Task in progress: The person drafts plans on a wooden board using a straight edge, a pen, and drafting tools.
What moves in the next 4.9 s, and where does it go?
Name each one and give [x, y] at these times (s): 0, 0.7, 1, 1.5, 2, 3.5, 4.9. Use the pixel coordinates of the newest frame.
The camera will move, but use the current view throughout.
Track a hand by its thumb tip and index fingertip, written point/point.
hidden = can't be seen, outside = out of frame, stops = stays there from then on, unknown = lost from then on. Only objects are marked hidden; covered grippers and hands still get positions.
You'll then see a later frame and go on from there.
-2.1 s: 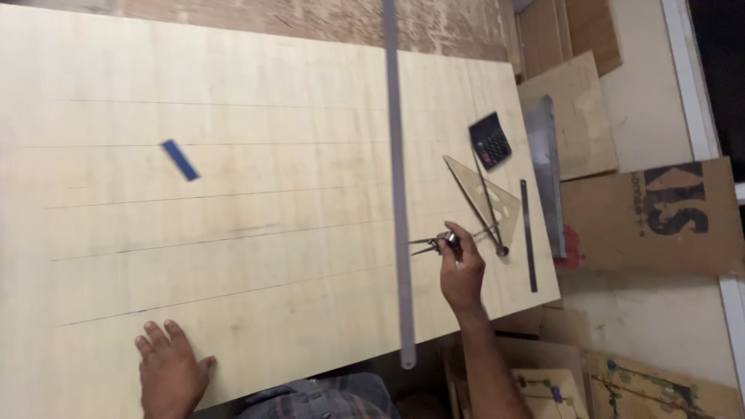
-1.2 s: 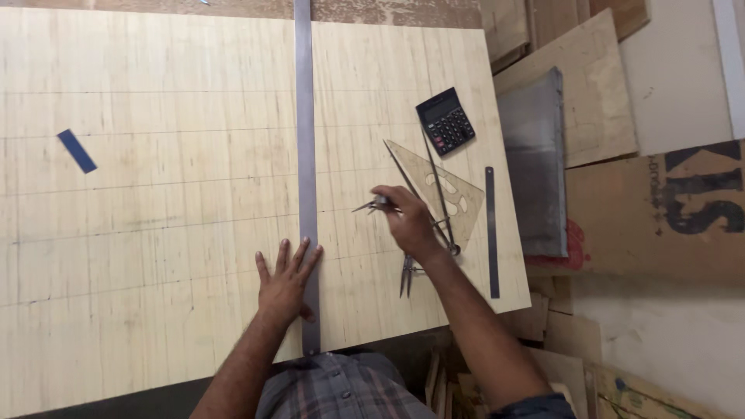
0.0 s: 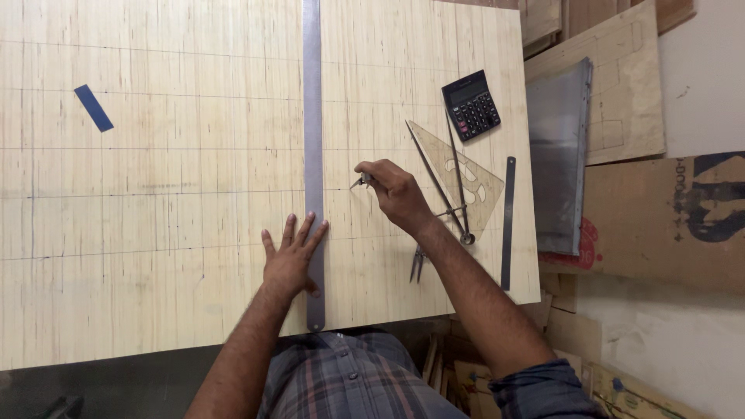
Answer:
medium metal spring divider: [363, 179] [397, 115] [363, 81] [354, 81] [353, 80] [469, 267] [496, 133]
large metal divider: [448, 190] [448, 190] [448, 190] [448, 190] [448, 190] [448, 190] [395, 130]
translucent triangular set square: [467, 184] [467, 184] [467, 184] [467, 184] [467, 184] [467, 184] [402, 147]
black calculator: [470, 106] [470, 106] [470, 106] [470, 106] [470, 106] [470, 106] [501, 72]
left hand: [312, 302]/[326, 223] [304, 292]/[311, 213] [298, 289]/[307, 211] [298, 287]/[306, 210] [297, 287]/[306, 210] [299, 288]/[303, 212] [407, 208]/[389, 177]
right hand: [368, 178]/[358, 169] [398, 113]/[400, 91] [367, 79]/[361, 67] [359, 79]/[350, 65] [357, 78]/[348, 66] [483, 251]/[475, 246] [488, 95]/[507, 71]

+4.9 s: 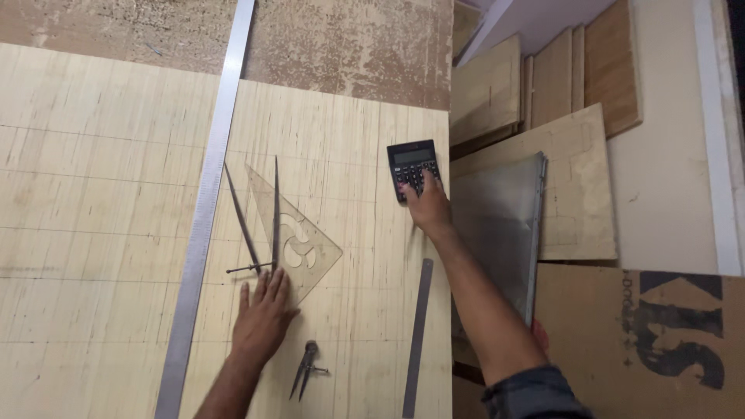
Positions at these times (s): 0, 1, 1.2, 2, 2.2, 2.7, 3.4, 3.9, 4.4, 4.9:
medium metal spring divider: [412, 229] [353, 191] [352, 190] [354, 188] [359, 190] [386, 245] [343, 297] [345, 294] [399, 295] [375, 386]
left hand: [297, 307]/[282, 272] [276, 352]/[222, 326] [276, 352]/[223, 325] [277, 352]/[224, 326] [277, 353]/[224, 327] [277, 352]/[224, 326] [280, 352]/[226, 326] [281, 353]/[228, 326] [281, 356]/[228, 327] [236, 391]/[222, 370]
right hand: [402, 191]/[424, 168] [367, 184]/[359, 173] [366, 183]/[358, 173] [366, 181]/[359, 172] [372, 189]/[366, 179] [406, 223]/[404, 205] [364, 274]/[354, 262] [363, 275]/[354, 264] [415, 283]/[417, 267] [374, 344]/[378, 329]

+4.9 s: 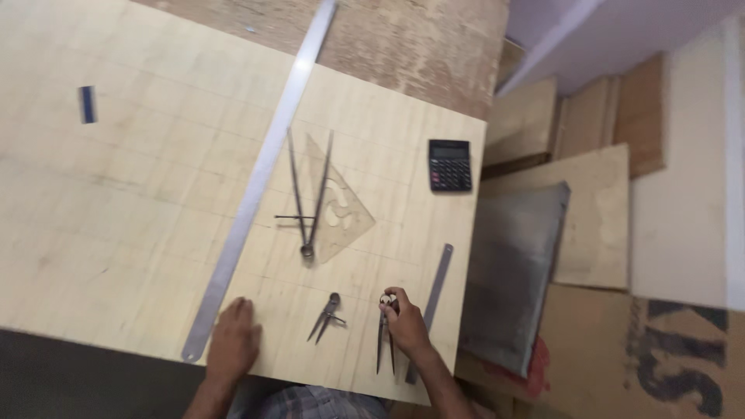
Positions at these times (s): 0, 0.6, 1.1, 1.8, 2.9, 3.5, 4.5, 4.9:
medium metal spring divider: [385, 328] [332, 313] stops
small metal spring divider: [326, 315] [312, 318] [286, 305] stops
large metal divider: [309, 201] [309, 201] [309, 201] [309, 201] [309, 201] [296, 196] [314, 181] [314, 181]
long steel ruler: [264, 163] [265, 149] [231, 154] [247, 161] [256, 170] [263, 143] stops
short steel ruler: [432, 305] [432, 305] [432, 305] [432, 305] [427, 301] [422, 305] [390, 203] [388, 204]
blue ballpoint pen: hidden hidden hidden [385, 338] [436, 357] [420, 355] [425, 264] [414, 271]
left hand: [254, 325]/[245, 304] [204, 311]/[183, 295] [136, 282]/[111, 277] [156, 286]/[150, 311] [177, 328]/[159, 338] [311, 243]/[302, 233] [378, 243]/[393, 178] [378, 238]/[395, 179]
right hand: [383, 307]/[388, 295] [305, 324]/[329, 296] [400, 323]/[425, 310] [387, 307]/[398, 291] [425, 351]/[441, 341] [413, 349]/[424, 341] [414, 257]/[413, 253] [401, 264]/[398, 263]

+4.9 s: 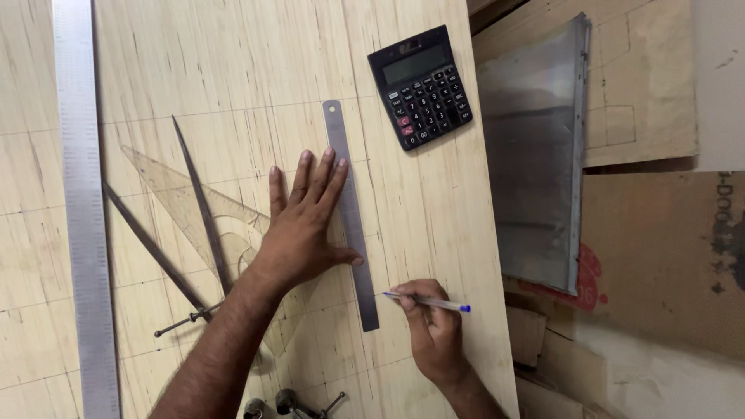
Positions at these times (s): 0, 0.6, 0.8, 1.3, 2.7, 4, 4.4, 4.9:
large metal divider: [193, 258] [193, 258] [193, 258] [193, 258] [193, 258] [193, 258] [193, 258] [219, 227]
translucent triangular set square: [227, 236] [227, 236] [227, 236] [227, 236] [227, 236] [227, 236] [227, 236] [267, 226]
short steel ruler: [352, 215] [352, 219] [354, 217] [356, 214] [357, 217] [355, 217] [417, 224] [481, 221]
blue ballpoint pen: [428, 301] [414, 318] [406, 321] [408, 324] [387, 122] [415, 323] [462, 282] [527, 285]
left hand: [357, 268]/[347, 161] [359, 282]/[340, 161] [361, 282]/[339, 160] [360, 278]/[343, 155] [358, 274]/[343, 156] [360, 277]/[342, 157] [400, 312]/[368, 254] [316, 283]/[252, 243]
right hand: [405, 297]/[400, 294] [396, 309]/[395, 302] [390, 314]/[390, 305] [392, 318]/[390, 309] [377, 121]/[371, 115] [401, 330]/[399, 320] [443, 287]/[449, 263] [506, 281]/[504, 255]

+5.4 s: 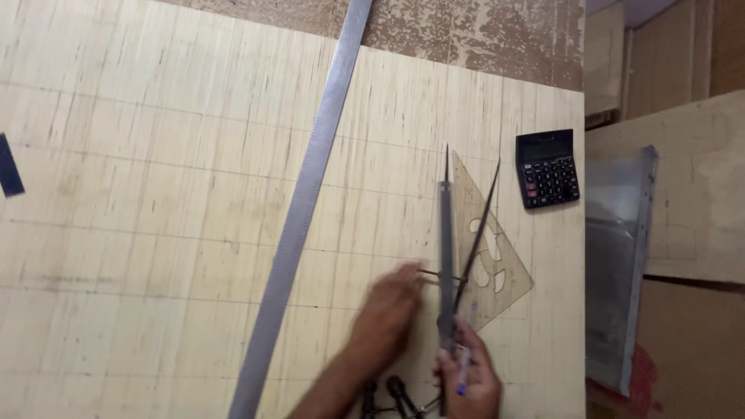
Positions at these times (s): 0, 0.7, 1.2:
short steel ruler: [446, 285] [347, 246] [347, 247]
blue ballpoint pen: [467, 349] [421, 342] [394, 337]
left hand: [403, 310]/[421, 277] [334, 298]/[352, 198] [339, 299]/[353, 201]
right hand: [448, 351]/[464, 321] [414, 334]/[405, 323] [378, 332]/[374, 328]

